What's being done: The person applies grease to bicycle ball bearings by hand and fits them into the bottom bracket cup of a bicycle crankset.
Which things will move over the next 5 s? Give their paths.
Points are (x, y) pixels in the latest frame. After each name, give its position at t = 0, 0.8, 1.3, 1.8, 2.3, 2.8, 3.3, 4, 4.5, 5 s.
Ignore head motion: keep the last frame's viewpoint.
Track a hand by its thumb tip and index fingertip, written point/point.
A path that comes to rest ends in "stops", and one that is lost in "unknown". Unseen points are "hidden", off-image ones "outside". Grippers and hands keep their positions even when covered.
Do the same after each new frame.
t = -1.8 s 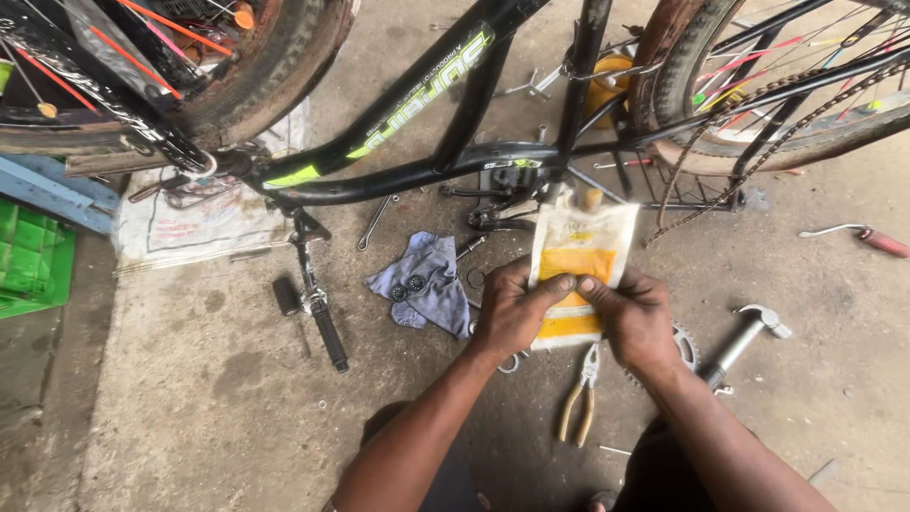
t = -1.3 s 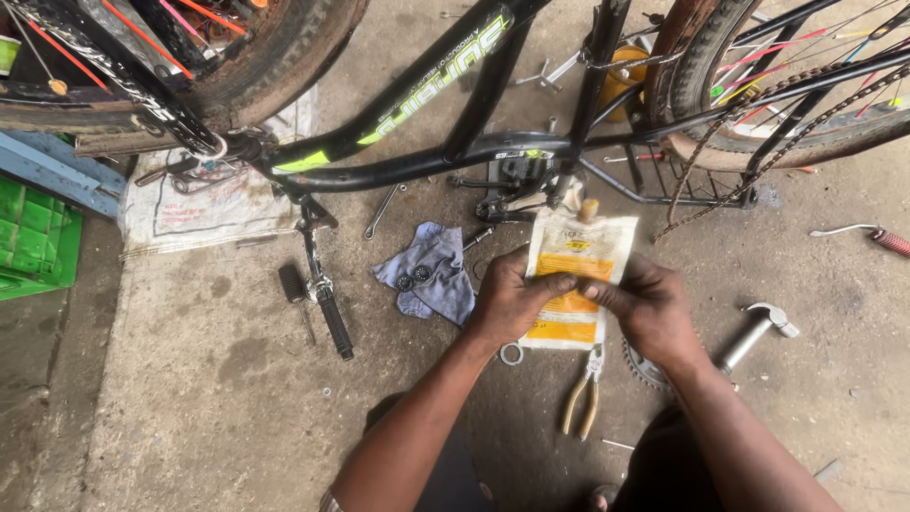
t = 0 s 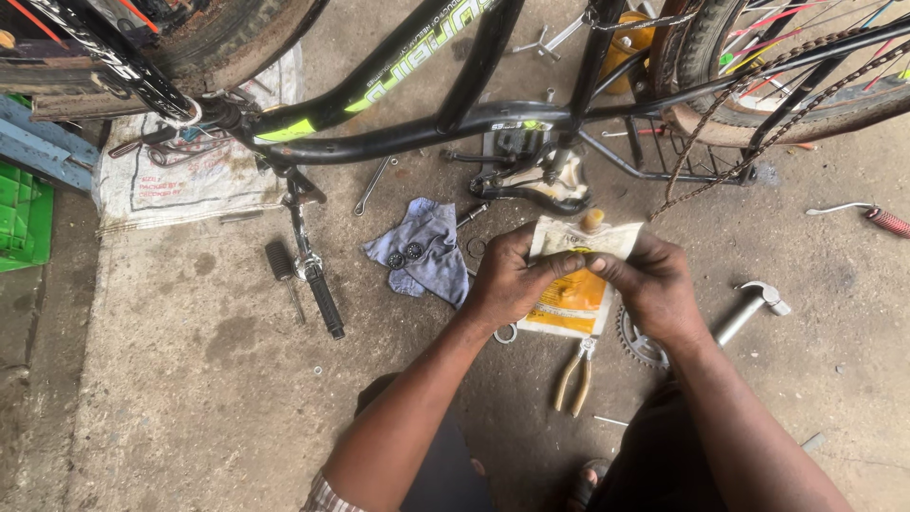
yellow and white grease sachet: (574, 277) (570, 282) (553, 242) (551, 238) (417, 339) (470, 426) stops
black bearing cup: (414, 250) (414, 250) (414, 250) (414, 250) (414, 250) (415, 251) (415, 251) (547, 281) (542, 277) (538, 282)
left hand: (575, 264)/(579, 244) (577, 259)/(578, 248) (532, 249)/(537, 239) (532, 251)/(532, 240) (445, 312)/(434, 275) (420, 264)/(408, 241) (420, 243)/(413, 230) (511, 282)/(521, 241) (515, 277)/(521, 237) (517, 275)/(527, 240)
right hand: (598, 265)/(592, 247) (594, 264)/(589, 251) (623, 261)/(620, 216) (602, 278)/(588, 225) (636, 285)/(610, 252) (653, 295)/(637, 268) (640, 310)/(620, 275) (592, 309)/(569, 262) (594, 304)/(555, 263) (584, 310)/(539, 268)

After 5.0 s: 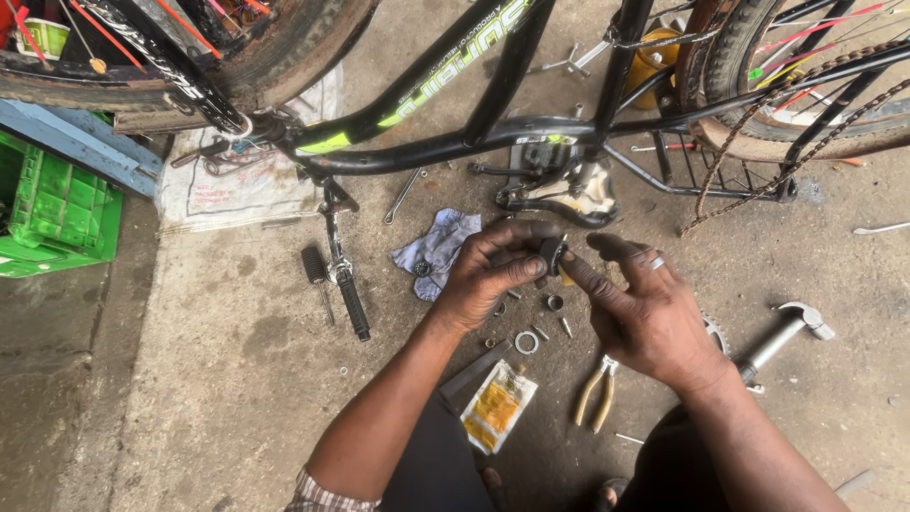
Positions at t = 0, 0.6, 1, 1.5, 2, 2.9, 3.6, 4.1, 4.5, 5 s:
right hand: (604, 301)/(559, 259) (599, 331)/(582, 277) (585, 329)/(565, 277) (583, 329)/(576, 267) (598, 311)/(576, 249) (594, 338)/(580, 280) (565, 356)/(556, 275) (573, 349)/(581, 261) (556, 333)/(569, 259) (578, 330)/(575, 269)

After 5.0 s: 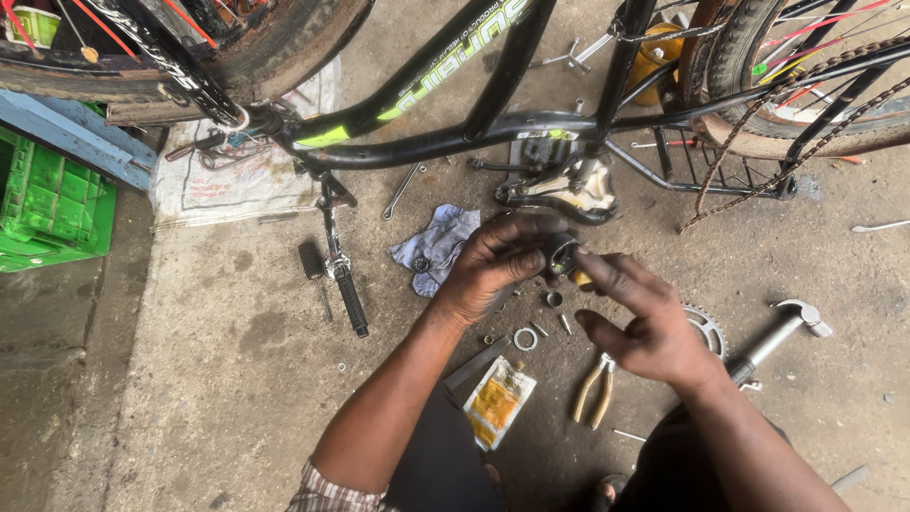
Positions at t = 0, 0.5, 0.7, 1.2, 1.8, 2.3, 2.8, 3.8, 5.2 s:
black bearing cup: (563, 255) (555, 238) (556, 236) (556, 242) (561, 240) (494, 218) (437, 292) hidden hidden
black bearing cup: (421, 263) (421, 263) (421, 263) (421, 263) (421, 263) (421, 263) (421, 263) (441, 233) (530, 284)
left hand: (542, 256)/(557, 226) (542, 251)/(550, 225) (541, 250)/(544, 217) (537, 254)/(540, 226) (543, 254)/(545, 236) (470, 232)/(477, 198) (450, 290)/(444, 282) (422, 237)/(426, 219) (514, 305)/(522, 263)
right hand: (581, 321)/(578, 260) (553, 346)/(553, 265) (579, 360)/(553, 290) (569, 318)/(569, 252) (568, 322)/(569, 251) (668, 326)/(627, 245) (699, 290)/(664, 238) (566, 341)/(547, 245) (545, 343)/(545, 288)

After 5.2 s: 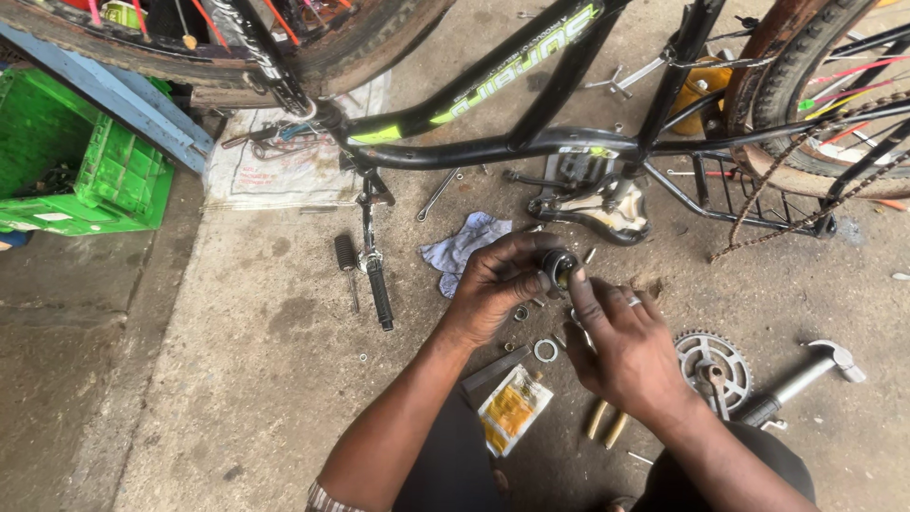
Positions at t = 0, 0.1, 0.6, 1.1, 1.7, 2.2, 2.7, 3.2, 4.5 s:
black bearing cup: (560, 266) (556, 262) (565, 287) (567, 287) (554, 255) (555, 266) stops
left hand: (545, 282)/(555, 245) (539, 274)/(547, 237) (546, 291)/(570, 265) (549, 299)/(562, 262) (539, 273)/(542, 227) (541, 278)/(542, 247) (541, 288)/(542, 252) (536, 283)/(542, 257) (533, 287)/(534, 253)
right hand: (569, 327)/(575, 269) (576, 333)/(565, 287) (577, 350)/(566, 302) (573, 334)/(567, 293) (644, 371)/(587, 292) (563, 345)/(575, 274) (563, 335)/(564, 281) (578, 339)/(569, 281) (549, 360)/(576, 276)

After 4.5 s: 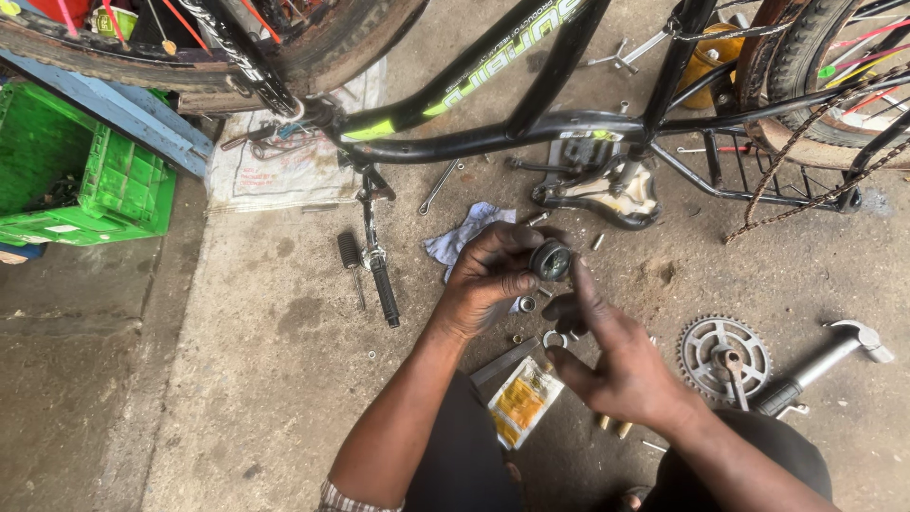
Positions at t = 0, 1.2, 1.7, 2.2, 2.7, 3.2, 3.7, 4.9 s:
left hand: (533, 279)/(533, 244) (529, 278)/(530, 251) (542, 280)/(537, 256) (539, 264)/(537, 233) (534, 271)/(534, 238) (535, 259)/(534, 237) (539, 273)/(546, 237) (543, 273)/(545, 238)
right hand: (553, 352)/(577, 266) (569, 316)/(557, 271) (535, 349)/(557, 272) (564, 369)/(584, 248) (532, 366)/(572, 263) (634, 373)/(570, 255) (553, 325)/(576, 255) (564, 317)/(563, 255)

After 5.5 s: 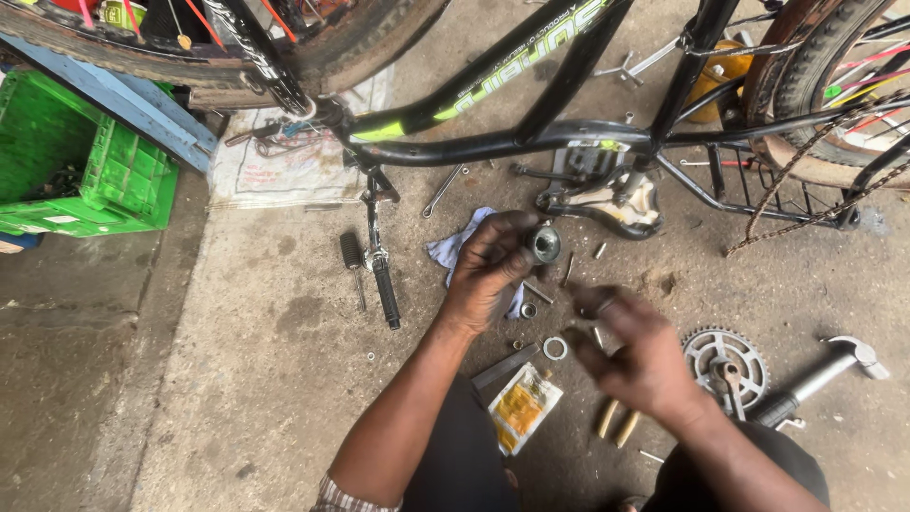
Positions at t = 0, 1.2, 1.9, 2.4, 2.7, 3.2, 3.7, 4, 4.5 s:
black bearing cup: (543, 245) (559, 259) (553, 254) (551, 250) (543, 245) (577, 267) (529, 225) (454, 256) (467, 272)
left hand: (527, 258)/(530, 225) (564, 281)/(566, 249) (540, 267)/(541, 234) (538, 268)/(535, 231) (528, 260)/(527, 226) (565, 280)/(568, 249) (526, 236)/(525, 203) (463, 263)/(455, 241) (474, 283)/(461, 264)
right hand: (567, 340)/(569, 286) (573, 335)/(560, 284) (576, 344)/(606, 252) (570, 328)/(595, 256) (555, 358)/(545, 307) (617, 357)/(587, 290) (558, 324)/(554, 257) (612, 313)/(607, 268) (681, 339)/(683, 281)

